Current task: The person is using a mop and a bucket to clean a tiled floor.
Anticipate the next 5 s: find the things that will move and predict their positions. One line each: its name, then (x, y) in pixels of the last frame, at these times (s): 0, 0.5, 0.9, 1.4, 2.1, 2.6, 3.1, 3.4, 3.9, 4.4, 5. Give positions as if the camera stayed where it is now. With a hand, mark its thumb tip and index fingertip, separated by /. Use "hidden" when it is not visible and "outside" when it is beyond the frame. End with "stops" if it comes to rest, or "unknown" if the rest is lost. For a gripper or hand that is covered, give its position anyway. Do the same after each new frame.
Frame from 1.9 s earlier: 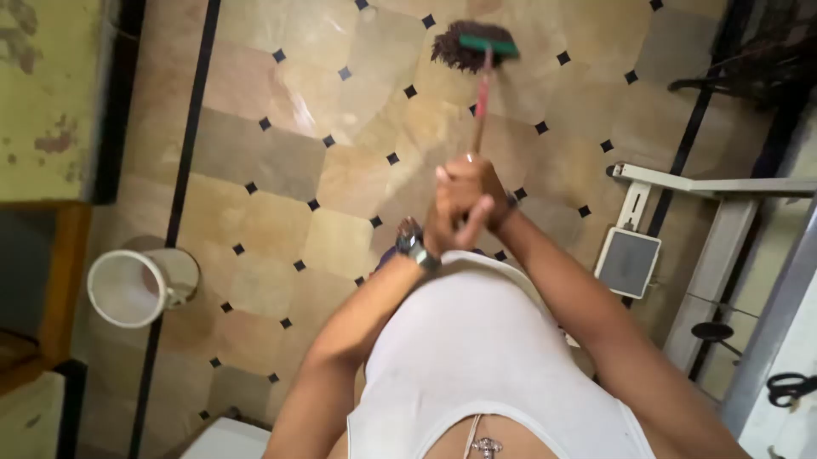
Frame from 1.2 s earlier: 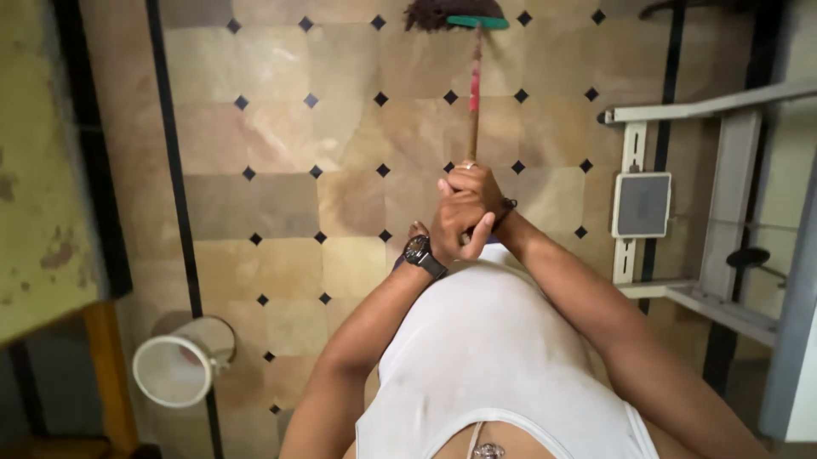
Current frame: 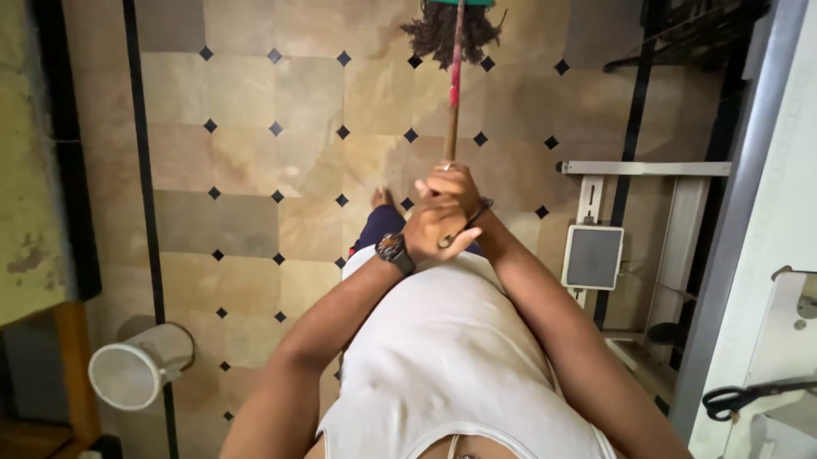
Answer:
string mop with red and wooden handle: (454, 101) (486, 89) (473, 30) outside outside outside outside outside outside outside outside
left hand: (474, 228)/(452, 233) (504, 225)/(489, 219) (472, 133)/(461, 147) (446, 44)/(432, 63) outside outside outside outside outside outside outside
right hand: (416, 182)/(443, 195) (439, 178)/(452, 183) (424, 111)/(446, 120) (413, 25)/(435, 41) outside outside outside outside outside outside outside

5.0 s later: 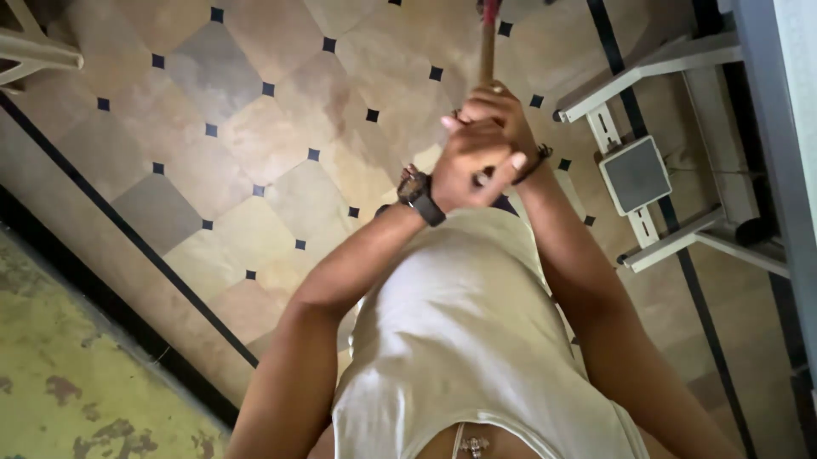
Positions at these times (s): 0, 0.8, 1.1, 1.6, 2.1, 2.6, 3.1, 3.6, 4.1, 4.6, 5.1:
string mop with red and wooden handle: (489, 26) (494, 55) (501, 50) (513, 90) (538, 184) (563, 260) (459, 375) outside outside outside outside
left hand: (519, 155)/(489, 168) (534, 179)/(521, 190) (530, 163)/(517, 172) (541, 202)/(528, 206) (580, 297)/(559, 307) (616, 356)/(602, 362) (537, 450)/(535, 457) outside outside outside outside
right hand: (442, 123)/(477, 131) (468, 138)/(485, 139) (468, 139)/(481, 144) (483, 139)/(502, 155) (506, 217)/(528, 229) (539, 280)/(559, 288) (461, 389)/(480, 388) outside outside outside/(411, 455) (418, 454)/(430, 455)

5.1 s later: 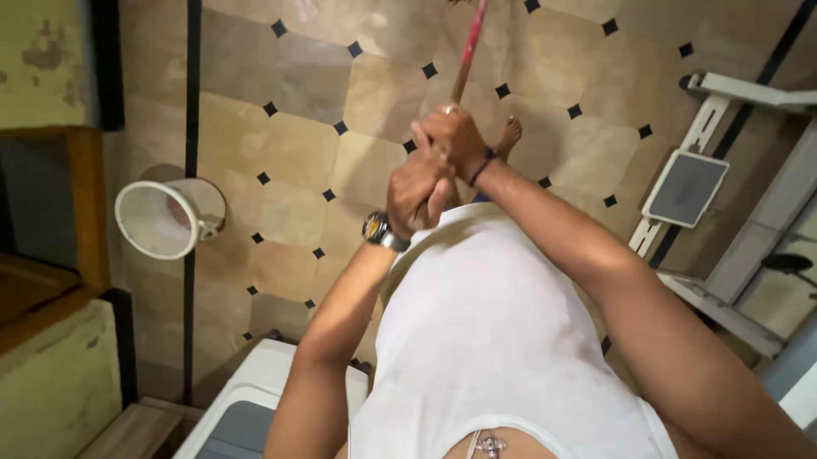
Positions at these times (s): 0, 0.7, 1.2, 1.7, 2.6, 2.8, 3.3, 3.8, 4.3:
string mop with red and wooden handle: (467, 60) (531, 51) (585, 89) (655, 88) (801, 83) outside outside outside outside
left hand: (442, 180)/(444, 185) (477, 144)/(482, 153) (560, 203)/(548, 207) (606, 176)/(598, 190) (704, 116)/(689, 136) (795, 109)/(770, 128) outside outside outside
right hand: (419, 127)/(433, 138) (457, 99)/(471, 113) (522, 136)/(531, 153) (552, 127)/(563, 148) (657, 107)/(664, 110) (725, 94)/(730, 95) outside outside outside

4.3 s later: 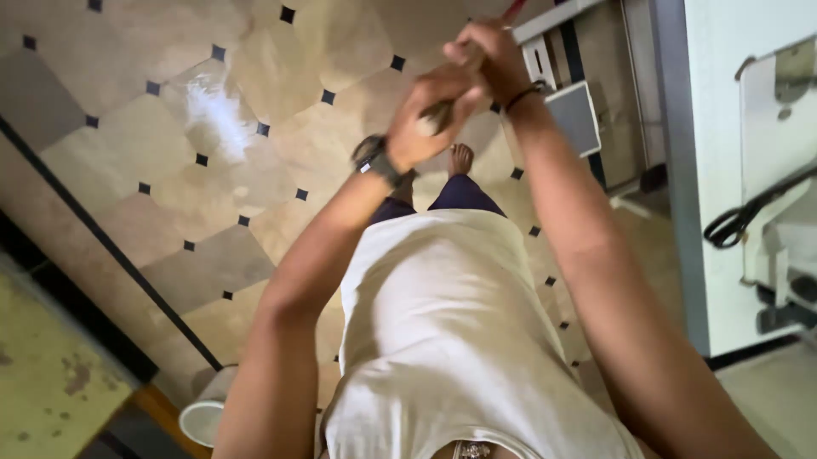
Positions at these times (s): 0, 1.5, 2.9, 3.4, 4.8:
string mop with red and wooden handle: (506, 20) (352, 52) outside outside (234, 56)
left hand: (476, 97)/(468, 101) (354, 158)/(362, 169) outside outside outside
right hand: (448, 49)/(463, 49) (320, 93)/(333, 96) outside outside (284, 74)/(286, 68)

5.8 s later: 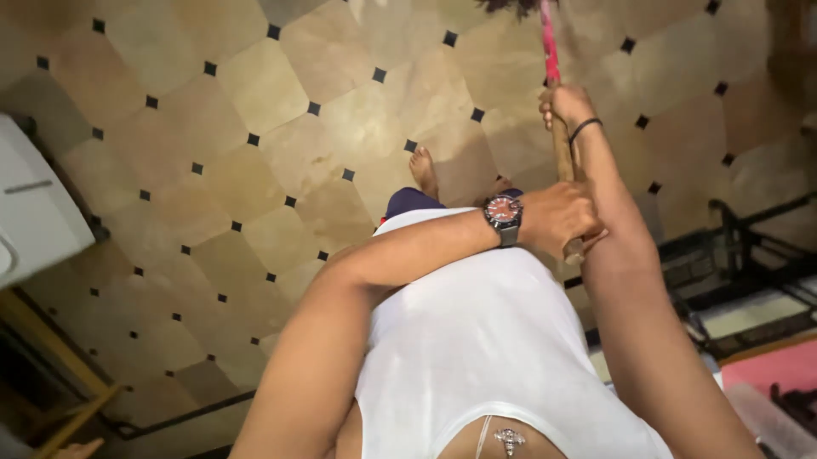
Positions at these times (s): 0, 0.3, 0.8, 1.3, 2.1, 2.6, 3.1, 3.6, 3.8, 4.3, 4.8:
string mop with red and wooden handle: (553, 80) (518, 78) (484, 16) outside outside outside outside outside outside outside (265, 164)
left hand: (594, 242)/(577, 235) (563, 246)/(558, 235) (570, 152)/(544, 156) outside outside outside outside outside outside outside/(527, 5) (193, 337)/(210, 328)
right hand: (541, 97)/(543, 98) (518, 91)/(519, 92) (481, 43)/(483, 43) outside outside outside outside outside outside outside (262, 270)/(250, 240)

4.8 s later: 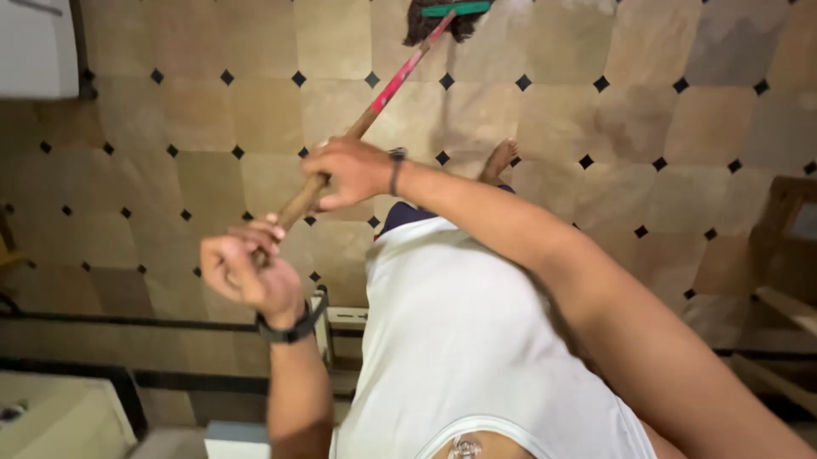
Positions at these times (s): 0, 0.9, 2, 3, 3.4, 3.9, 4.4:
string mop with red and wooden handle: (373, 111) (623, 40) outside outside outside outside outside
left hand: (238, 247)/(253, 245) (505, 47)/(507, 76) outside/(789, 65) outside outside outside outside
right hand: (309, 209)/(309, 174) (506, 59)/(521, 69) (700, 11)/(702, 10) outside outside outside outside

